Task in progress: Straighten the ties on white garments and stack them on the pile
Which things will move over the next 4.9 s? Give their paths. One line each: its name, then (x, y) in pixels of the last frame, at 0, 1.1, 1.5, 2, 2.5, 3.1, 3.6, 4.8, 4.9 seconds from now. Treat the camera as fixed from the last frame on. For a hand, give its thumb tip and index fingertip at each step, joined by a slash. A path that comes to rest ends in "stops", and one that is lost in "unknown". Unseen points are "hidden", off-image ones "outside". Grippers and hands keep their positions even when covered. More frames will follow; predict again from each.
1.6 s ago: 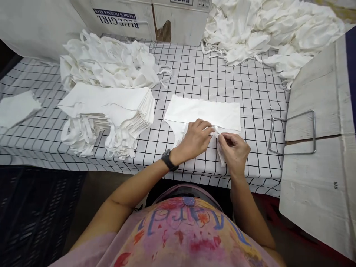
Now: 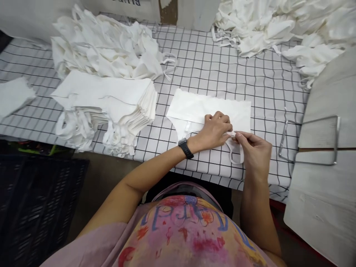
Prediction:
left hand: (228, 133)/(229, 134) (188, 131)/(185, 131) (185, 128)/(181, 129) (180, 96)/(179, 86) (179, 97)/(178, 93) stops
right hand: (236, 133)/(236, 132) (191, 127)/(185, 126) (200, 130)/(194, 125) (245, 110)/(251, 110) (246, 108)/(248, 107) (235, 160)/(236, 162) (236, 167)/(234, 166) (225, 165)/(230, 168) (226, 166)/(230, 171)

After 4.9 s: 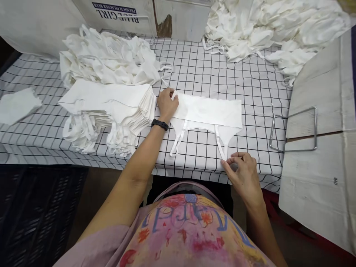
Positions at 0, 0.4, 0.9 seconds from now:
right hand: (223, 160)/(227, 164) (230, 162)/(232, 166) (245, 120)/(246, 122)

